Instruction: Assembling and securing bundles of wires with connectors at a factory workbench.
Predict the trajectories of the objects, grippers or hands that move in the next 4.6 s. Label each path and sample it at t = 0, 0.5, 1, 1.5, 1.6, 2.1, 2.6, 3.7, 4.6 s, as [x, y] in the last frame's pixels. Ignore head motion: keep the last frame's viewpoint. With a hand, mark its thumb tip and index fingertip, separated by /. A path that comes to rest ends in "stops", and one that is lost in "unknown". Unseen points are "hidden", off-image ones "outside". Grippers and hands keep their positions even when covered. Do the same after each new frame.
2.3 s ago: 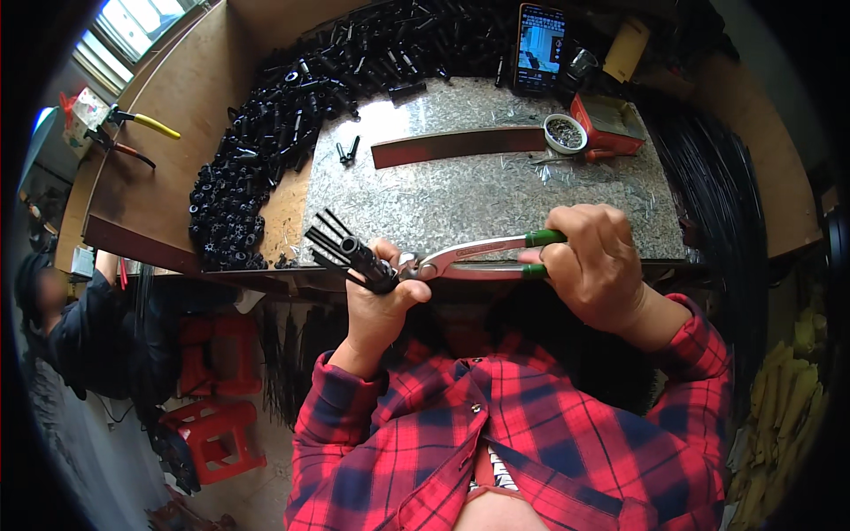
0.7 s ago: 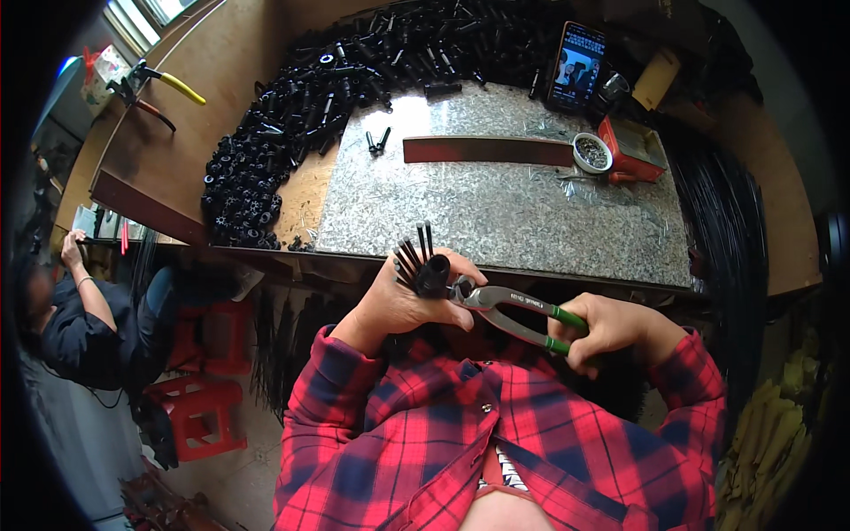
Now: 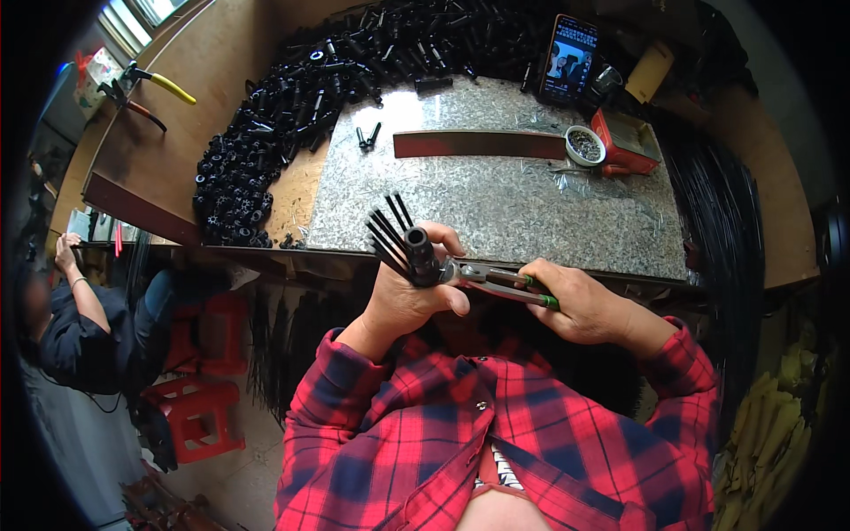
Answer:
green-handled end-cutting pliers: [497, 281] [505, 258] [585, 128] [541, 136] [542, 136] [539, 133] [534, 119] [514, 188] [432, 236]
bundle of black umbrella ribs with runner: [409, 247] [370, 236] [369, 248] [373, 260] [374, 260] [370, 257] [378, 254] [383, 282] [362, 266]
left hand: [475, 314]/[456, 251] [449, 288]/[427, 234] [442, 292]/[415, 237] [448, 303]/[421, 247] [448, 302]/[422, 245] [445, 299]/[419, 243] [450, 291]/[422, 239] [465, 312]/[427, 231] [422, 300]/[397, 224]
right hand: [539, 305]/[522, 282] [516, 285]/[530, 273] [608, 147]/[612, 142] [582, 150]/[579, 150] [580, 149]/[579, 149] [578, 147]/[578, 148] [548, 151]/[553, 149] [451, 235]/[449, 233] [414, 277]/[419, 272]

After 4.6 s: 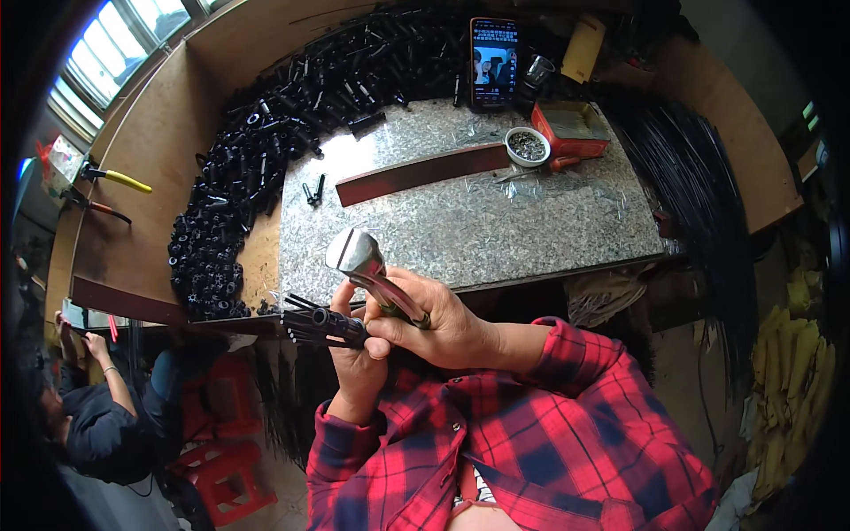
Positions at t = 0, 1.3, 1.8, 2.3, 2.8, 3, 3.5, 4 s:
green-handled end-cutting pliers: [381, 285] [387, 292] [368, 277] [411, 328] [408, 325] [412, 329] [419, 339] [408, 336]
left hand: [383, 349]/[354, 275] [384, 359]/[361, 276] [380, 376]/[366, 284] [379, 376]/[385, 303] [394, 364]/[387, 300] [413, 351]/[380, 297] [393, 381]/[384, 318] [392, 329]/[377, 319]
right hand: [373, 327]/[377, 322] [379, 330]/[381, 328] [403, 346]/[402, 313] [476, 310]/[427, 288] [477, 303]/[425, 282] [476, 316]/[429, 286] [492, 326]/[436, 304] [466, 337]/[422, 303]

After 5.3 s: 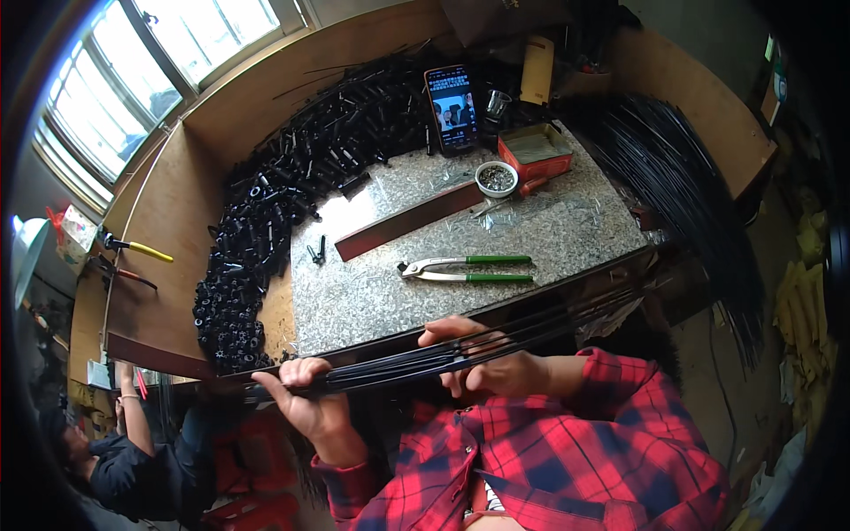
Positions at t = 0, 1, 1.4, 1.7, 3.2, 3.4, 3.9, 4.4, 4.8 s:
bundle of black umbrella ribs with runner: [392, 368] [405, 360] [405, 365] [402, 351] [402, 301] [405, 299] [411, 302] [409, 301] [402, 301]
small black notched plastic cap: hidden hidden hidden hidden hidden [258, 295] [307, 262] [329, 245] [333, 247]
left hand: [253, 375]/[290, 384] [340, 336]/[330, 328] [356, 330]/[350, 324] [355, 322]/[346, 315] [261, 333]/[256, 325] [254, 307]/[252, 297] [308, 274]/[300, 246] [328, 259]/[322, 228] [337, 265]/[325, 229]
right hand: [462, 381]/[430, 330] [431, 404]/[438, 379] [385, 356]/[385, 340] [387, 341]/[393, 325] [380, 282]/[390, 280] [383, 281]/[391, 281] [381, 283]/[386, 282] [383, 272]/[386, 271] [382, 272]/[380, 273]

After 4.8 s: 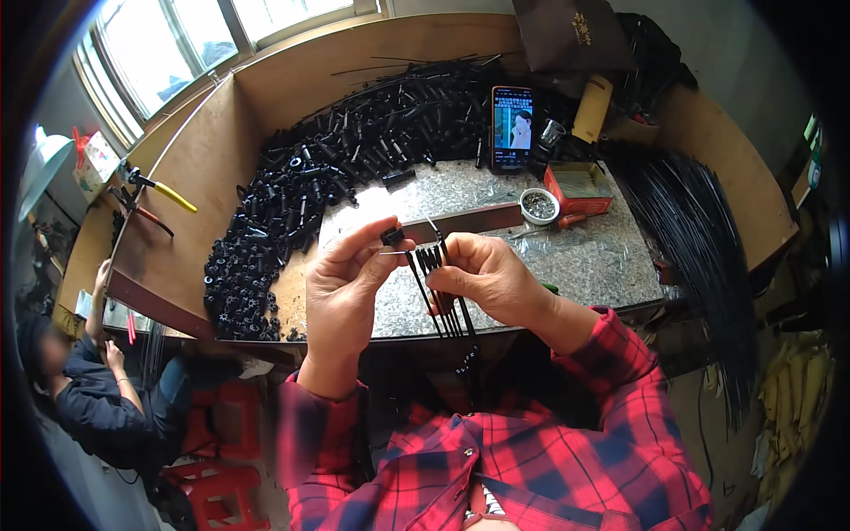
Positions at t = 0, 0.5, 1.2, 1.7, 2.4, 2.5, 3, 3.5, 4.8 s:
bundle of black umbrella ribs with runner: [448, 305] [453, 305] [465, 301] [464, 321] [437, 307] [437, 303] [442, 304] [440, 304] [310, 386]
small black notched plastic cap: [392, 236] [392, 238] [410, 234] [400, 239] [386, 246] [387, 245] [397, 252] hidden hidden
left hand: [392, 256]/[387, 217] [392, 258]/[387, 218] [395, 250]/[397, 216] [386, 238]/[392, 207] [380, 261]/[381, 227] [380, 261]/[382, 228] [394, 272]/[391, 236] [423, 265]/[428, 236] [234, 430]/[231, 419]
right hand: [434, 272]/[429, 273] [431, 273]/[431, 275] [438, 270]/[440, 274] [433, 276]/[435, 281] [421, 279]/[418, 277] [420, 276]/[416, 274] [423, 280]/[418, 276] [446, 269]/[426, 264] [289, 475]/[270, 482]

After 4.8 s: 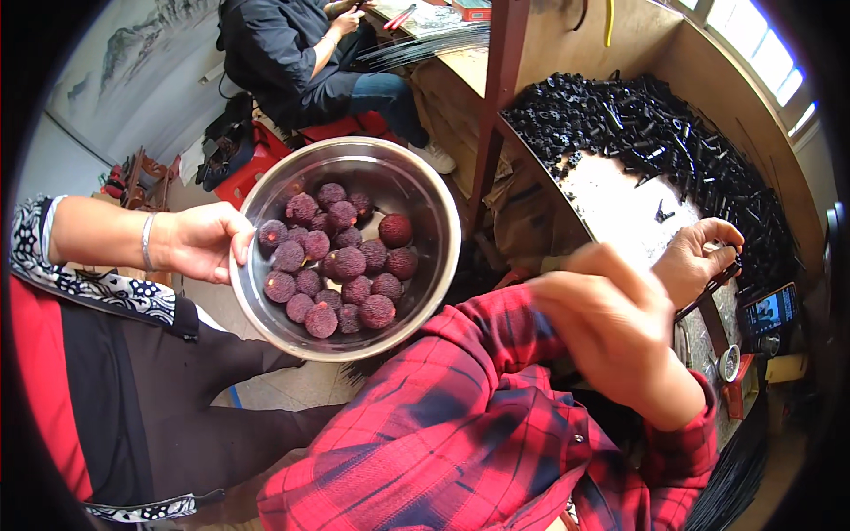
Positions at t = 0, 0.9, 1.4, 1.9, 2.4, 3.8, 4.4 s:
bundle of black umbrella ribs with runner: [701, 295] [689, 291] [699, 303] [693, 310] [693, 304] [702, 324] [700, 322]
dark red bayberry: [377, 311] [381, 294] [712, 376] [727, 428] [728, 432] hidden hidden
left hand: [538, 198]/[549, 189] [362, 241]/[384, 237] [719, 241]/[727, 227] [718, 245]/[730, 226] [709, 243]/[721, 219] [716, 264]/[733, 243] [714, 261]/[726, 234]
right hand: [554, 300]/[547, 285] [402, 320]/[420, 285] [717, 381]/[692, 363] [731, 437]/[711, 411] [742, 441]/[723, 415] [747, 439]/[741, 429] [745, 429]/[739, 419]

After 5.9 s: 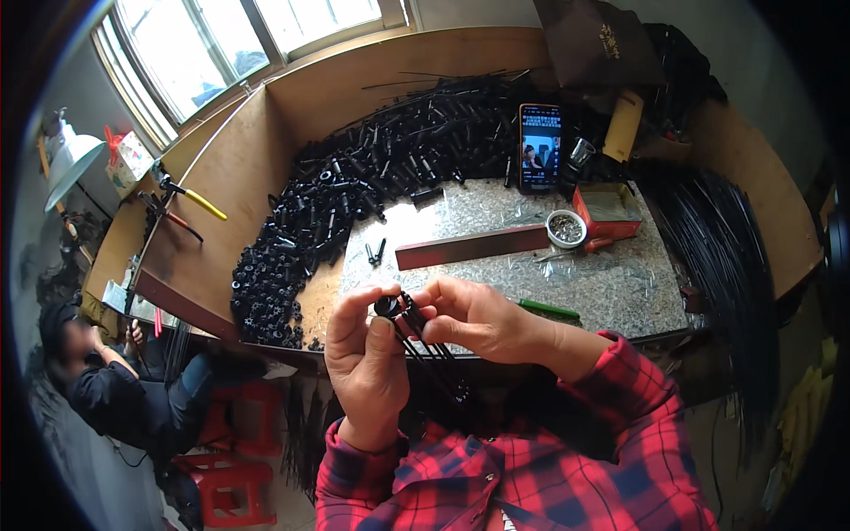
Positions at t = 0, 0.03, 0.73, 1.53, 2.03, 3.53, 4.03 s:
bundle of black umbrella ribs with runner: [432, 356] [430, 354] [419, 356] [427, 357] [440, 383] [407, 348] [401, 352]
small black notched plastic cap: [386, 307] [385, 305] [378, 305] [382, 307] [398, 343] [385, 321] [379, 333]
left hand: [376, 322]/[371, 286] [375, 322]/[370, 287] [372, 327]/[362, 297] [377, 327]/[370, 295] [385, 359]/[402, 308] [412, 319]/[395, 306] [400, 322]/[388, 322]
right hand: [423, 328]/[409, 308] [418, 326]/[404, 309] [406, 340]/[406, 346] [408, 335]/[404, 347] [420, 375]/[407, 373] [405, 345]/[412, 331] [410, 349]/[415, 341]

